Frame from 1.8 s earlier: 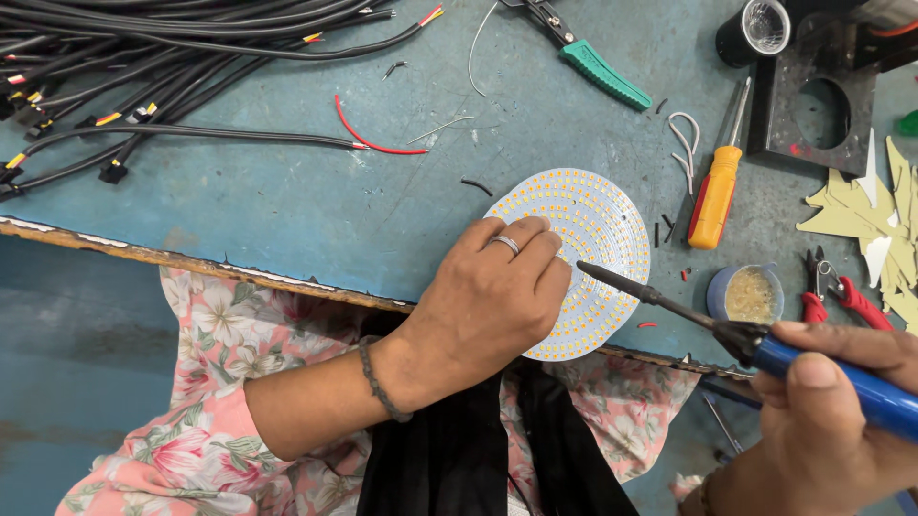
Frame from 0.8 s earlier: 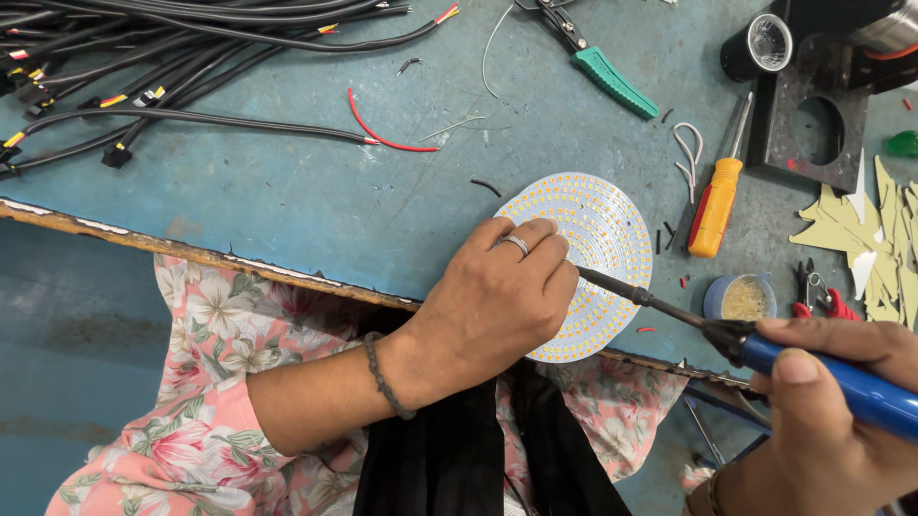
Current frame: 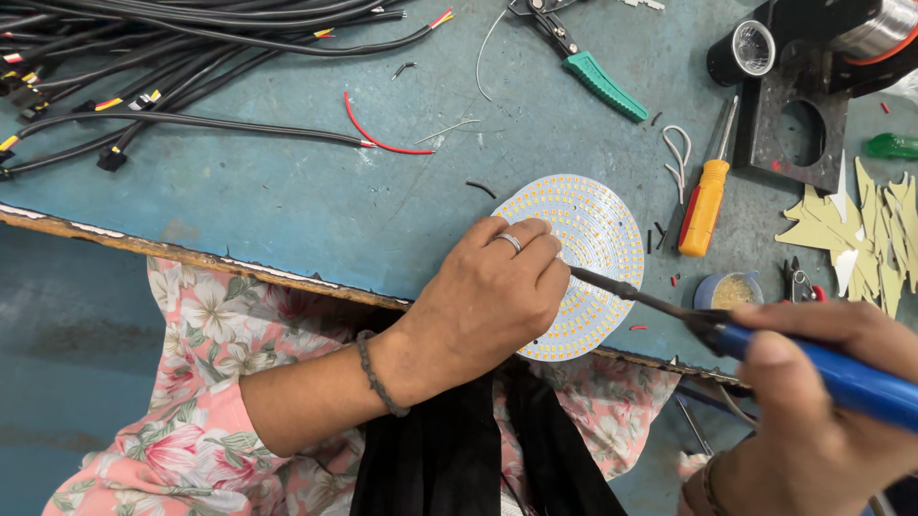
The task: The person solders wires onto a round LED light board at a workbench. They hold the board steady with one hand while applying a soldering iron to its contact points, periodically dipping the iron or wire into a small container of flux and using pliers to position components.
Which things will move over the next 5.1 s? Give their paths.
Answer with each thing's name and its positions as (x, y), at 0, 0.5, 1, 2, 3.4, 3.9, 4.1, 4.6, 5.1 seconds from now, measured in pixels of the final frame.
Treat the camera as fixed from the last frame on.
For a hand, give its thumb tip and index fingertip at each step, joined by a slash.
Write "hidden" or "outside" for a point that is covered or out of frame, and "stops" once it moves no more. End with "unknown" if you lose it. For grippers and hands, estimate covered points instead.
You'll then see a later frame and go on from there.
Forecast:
blue soldering iron: (746, 341) (764, 261) (706, 170) (622, 74) (772, 412) (725, 361) (719, 356) (736, 354) (710, 352)
solder wire strand: (479, 54) (479, 54) (472, 59) (473, 39) (476, 23) stops
left hand: (541, 291)/(535, 281) (467, 176)/(496, 145) (507, 37)/(523, 4) (491, 19)/(479, 2) (514, 276)/(552, 212) (529, 250)/(557, 182) stops
right hand: (776, 347)/(772, 328) (832, 286)/(813, 275) (748, 172)/(745, 170) (663, 51)/(663, 73) (835, 434)/(803, 425) (757, 364)/(777, 380) (744, 355)/(759, 373) (753, 352)/(765, 370) (738, 352)/(758, 365)

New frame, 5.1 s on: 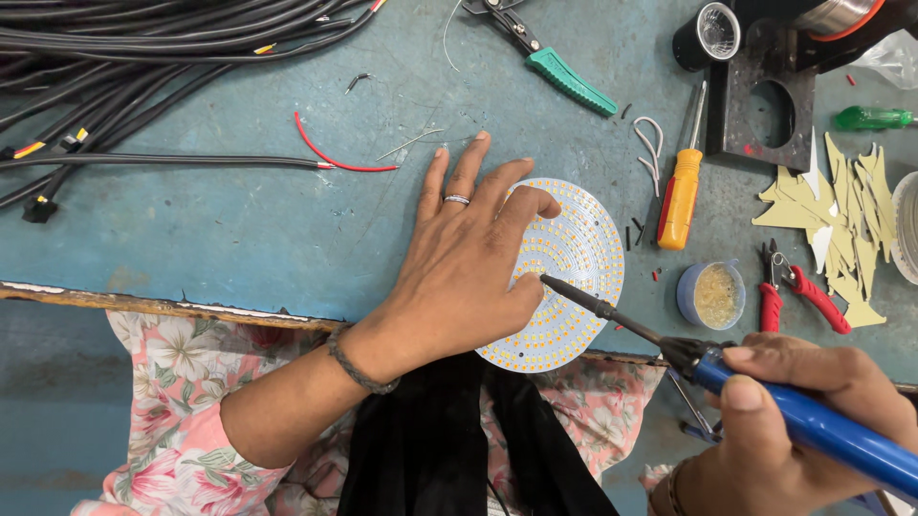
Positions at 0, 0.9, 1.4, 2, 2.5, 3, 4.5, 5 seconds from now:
blue soldering iron: (717, 373) outside outside hidden hidden hidden hidden hidden
red-handled cutters: (787, 290) (787, 290) (787, 290) (787, 290) (850, 348) (651, 319) (576, 263) (574, 251)
round LED board: (542, 275) (542, 275) (542, 275) (542, 275) (544, 294) (538, 285) (527, 277) (526, 273)
left hand: (521, 270)/(544, 205) (519, 282)/(534, 215) (516, 283)/(540, 225) (509, 290)/(529, 251) (524, 328)/(531, 302) (496, 300)/(504, 291) (484, 301)/(478, 287) (484, 294)/(478, 277)
right hand: (746, 374)/(766, 384) outside outside (731, 356)/(806, 275) (821, 355)/(857, 326) (674, 346)/(634, 277) (625, 295)/(554, 241) (630, 286)/(562, 230)

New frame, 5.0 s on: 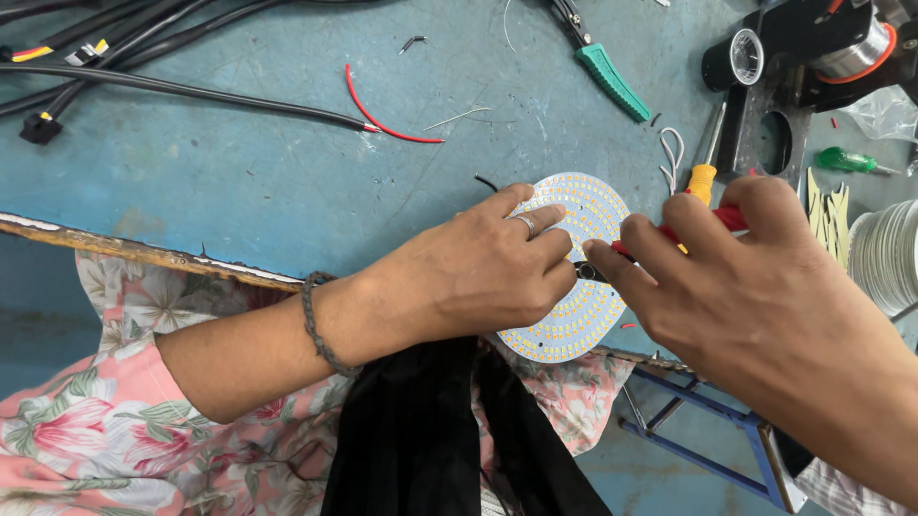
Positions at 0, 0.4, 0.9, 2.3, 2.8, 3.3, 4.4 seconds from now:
red-handled cutters: (638, 254) (639, 257) (731, 236) (711, 420) (760, 384) (810, 342) (810, 342)
small blue flux cup: (696, 311) (696, 311) (696, 311) (696, 311) (696, 311) (696, 311) (650, 375)
round LED board: (559, 268) (560, 269) (569, 277) (604, 300) stops
right hand: (684, 291)/(623, 233) (675, 284)/(626, 229) (740, 263)/(697, 195) (650, 409)/(719, 373) (745, 357)/(746, 345) (749, 354)/(834, 328) (654, 405)/(857, 473)

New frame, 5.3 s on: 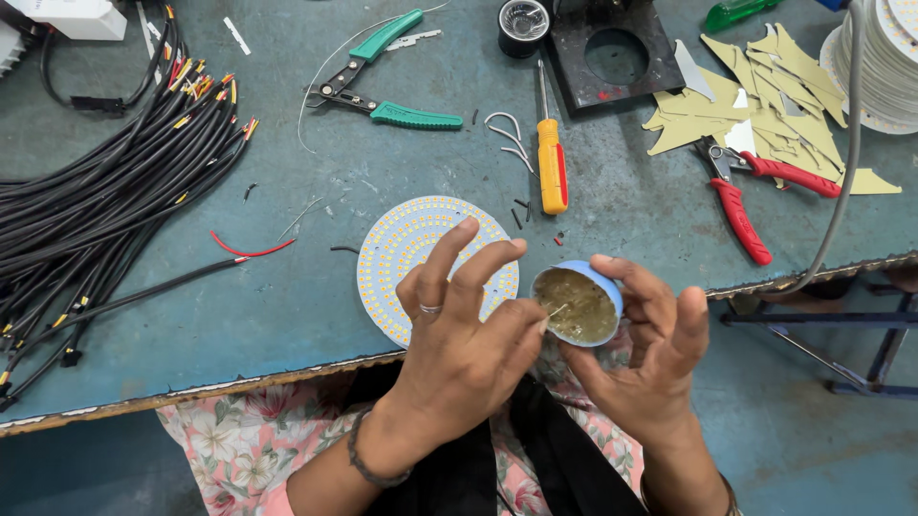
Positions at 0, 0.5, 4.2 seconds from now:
right hand: (558, 333)/(698, 297) (562, 346)/(726, 256) (404, 94)/(419, 92)

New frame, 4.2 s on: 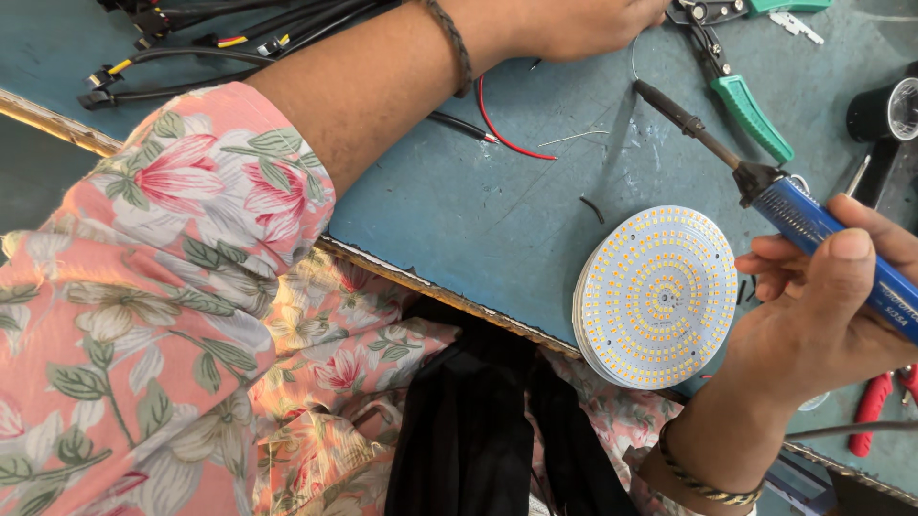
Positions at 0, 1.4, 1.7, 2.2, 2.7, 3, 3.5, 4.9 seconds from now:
blue soldering iron: (782, 201) (850, 229) (884, 399) (835, 465) (828, 453) (797, 439) (775, 441) (812, 430)
round LED board: (661, 297) (661, 297) (661, 297) (661, 297) (651, 319) (655, 317) (655, 317) (666, 314)
solder wire strand: hidden outside outside (651, 59) stops
right hand: (849, 250)/(825, 231) outside/(900, 273) outside/(910, 454) (888, 506)/(866, 486) (893, 508)/(863, 484) (868, 510)/(832, 481) outside/(824, 486) (891, 507)/(864, 485)

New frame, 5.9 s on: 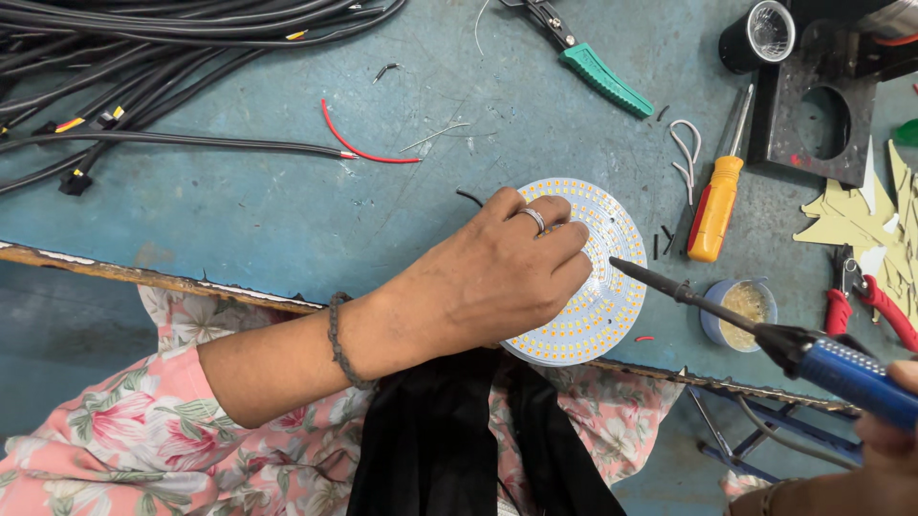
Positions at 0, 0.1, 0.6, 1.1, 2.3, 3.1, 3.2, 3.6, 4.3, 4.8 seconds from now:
blue soldering iron: (800, 353) (792, 352) (763, 355) (773, 355) (723, 168) (736, 298) (736, 297) (738, 298) (741, 304) (738, 306)
round LED board: (567, 269) (566, 270) (562, 278) (562, 278) (526, 266) stops
solder wire strand: (478, 22) (478, 22) (478, 22) (478, 22) outside (614, 61) (608, 53) (609, 54) stops
left hand: (554, 283)/(551, 271) (554, 283)/(550, 271) (553, 285)/(543, 277) (553, 284)/(543, 280) (505, 32)/(521, 8) (570, 178)/(559, 171) (571, 167)/(558, 160) (570, 172)/(559, 165) (571, 179)/(562, 171) (570, 185)/(561, 177)
right hand: outside/(886, 401) outside/(890, 398) (868, 412)/(847, 392) (899, 409)/(870, 390) (810, 208)/(789, 198) (801, 331)/(767, 313) (800, 327)/(765, 312) (801, 329)/(769, 311) (805, 334)/(771, 322) (800, 337)/(767, 321)

